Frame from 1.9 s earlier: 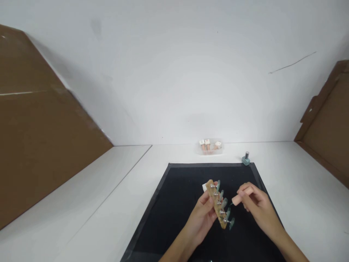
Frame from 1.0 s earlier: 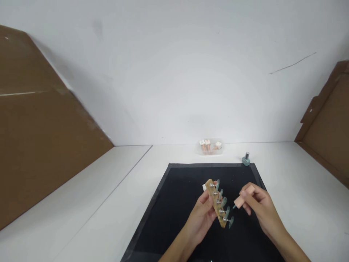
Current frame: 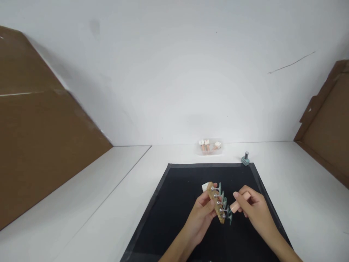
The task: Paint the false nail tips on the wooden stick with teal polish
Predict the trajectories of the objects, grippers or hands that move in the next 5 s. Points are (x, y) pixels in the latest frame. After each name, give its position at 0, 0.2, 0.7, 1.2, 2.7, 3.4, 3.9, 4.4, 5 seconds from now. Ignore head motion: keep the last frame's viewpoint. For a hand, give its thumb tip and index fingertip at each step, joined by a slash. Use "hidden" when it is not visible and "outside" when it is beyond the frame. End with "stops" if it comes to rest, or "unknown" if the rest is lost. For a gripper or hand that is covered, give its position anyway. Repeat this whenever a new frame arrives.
pink-handled nail polish brush: (238, 204) (239, 203) (239, 202) (240, 199) (243, 196) (238, 199) stops
left hand: (215, 200)/(217, 186) (215, 201)/(218, 187) (217, 204)/(220, 189) (217, 207)/(220, 190) (213, 196)/(215, 194) (220, 207)/(216, 197) (220, 208)/(217, 197) (218, 206)/(215, 198) (214, 203)/(215, 191)
right hand: (231, 190)/(239, 205) (232, 191)/(240, 206) (232, 189)/(240, 204) (234, 187)/(240, 202) (241, 184)/(243, 196) (236, 191)/(235, 197) (232, 196)/(232, 199) stops

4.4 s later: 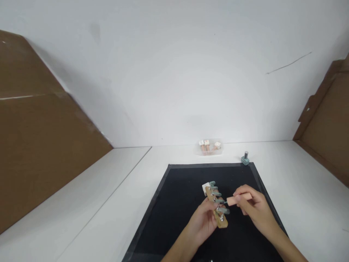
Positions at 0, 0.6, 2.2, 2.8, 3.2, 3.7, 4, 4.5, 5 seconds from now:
wooden stick with false nail tips: (216, 207) (213, 205) (207, 209) (206, 229) (206, 229) (208, 228) (210, 229) (212, 231) (212, 231)
pink-handled nail polish brush: (237, 199) (237, 199) (241, 196) (241, 194) (241, 200) (241, 204) (241, 204) (242, 202) (243, 199)
left hand: (219, 205)/(216, 197) (215, 203)/(216, 191) (226, 214)/(219, 207) (223, 217)/(212, 220) (222, 213)/(213, 219) (225, 212)/(217, 217) (227, 216)/(223, 216) (228, 216)/(225, 221) (228, 217)/(222, 222)
right hand: (233, 195)/(234, 200) (234, 193)/(235, 199) (241, 187)/(239, 195) (240, 192)/(239, 197) (236, 196)/(240, 207) (232, 199)/(244, 213) (232, 199)/(243, 210) (234, 197)/(244, 211) (237, 194)/(243, 209)

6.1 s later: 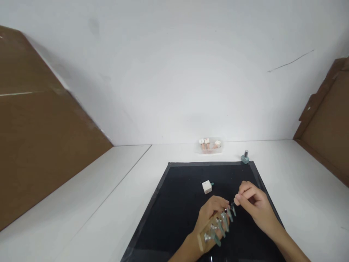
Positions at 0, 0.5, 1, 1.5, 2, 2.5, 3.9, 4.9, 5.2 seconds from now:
wooden stick with false nail tips: (213, 227) (212, 227) (211, 225) (203, 198) (209, 196) stops
pink-handled nail polish brush: (242, 197) (242, 196) (241, 197) (242, 192) (233, 196) (233, 196) stops
left hand: (229, 214)/(223, 217) (228, 215)/(223, 217) (226, 213)/(222, 216) (218, 201)/(211, 193) (218, 197)/(215, 193) (218, 198)/(215, 193) (217, 198)/(217, 186) (217, 199)/(216, 186) (218, 199)/(219, 185)
right hand: (236, 192)/(242, 207) (239, 192)/(243, 207) (236, 192)/(241, 207) (240, 191)/(236, 192) (230, 198)/(226, 195) (229, 198)/(226, 196) (231, 198)/(228, 197) (232, 198)/(230, 199) (232, 199)/(229, 200)

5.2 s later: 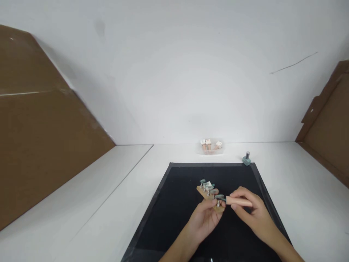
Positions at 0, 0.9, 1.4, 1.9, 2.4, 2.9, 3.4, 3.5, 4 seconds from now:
left hand: (219, 201)/(220, 187) (220, 202)/(220, 189) (220, 201)/(220, 187) (219, 202)/(220, 185) (218, 202)/(219, 187) (216, 201)/(217, 189) (214, 201)/(215, 189) (214, 201)/(214, 189) (212, 203)/(212, 192)

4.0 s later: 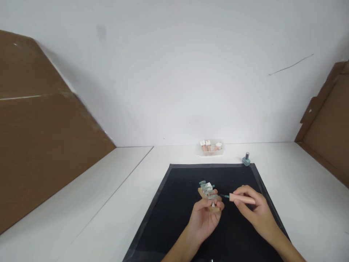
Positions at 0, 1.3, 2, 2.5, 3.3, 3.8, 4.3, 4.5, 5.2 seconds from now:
wooden stick with false nail tips: (208, 199) (213, 206) (213, 206) (212, 207) (212, 209) (213, 211) (216, 211) (215, 212) (214, 214)
left hand: (214, 203)/(213, 192) (221, 206)/(220, 204) (222, 205)/(217, 204) (221, 206)/(217, 204) (222, 211)/(219, 209) (223, 214)/(220, 212) (226, 216)/(221, 214) (225, 216)/(221, 215) (223, 218)/(218, 216)
right hand: (235, 198)/(234, 199) (236, 192)/(235, 197) (237, 192)/(236, 197) (236, 194)/(235, 199) (237, 201)/(235, 199) (238, 203)/(238, 209) (235, 203)/(234, 205) (235, 201)/(235, 207) (239, 197)/(239, 206)

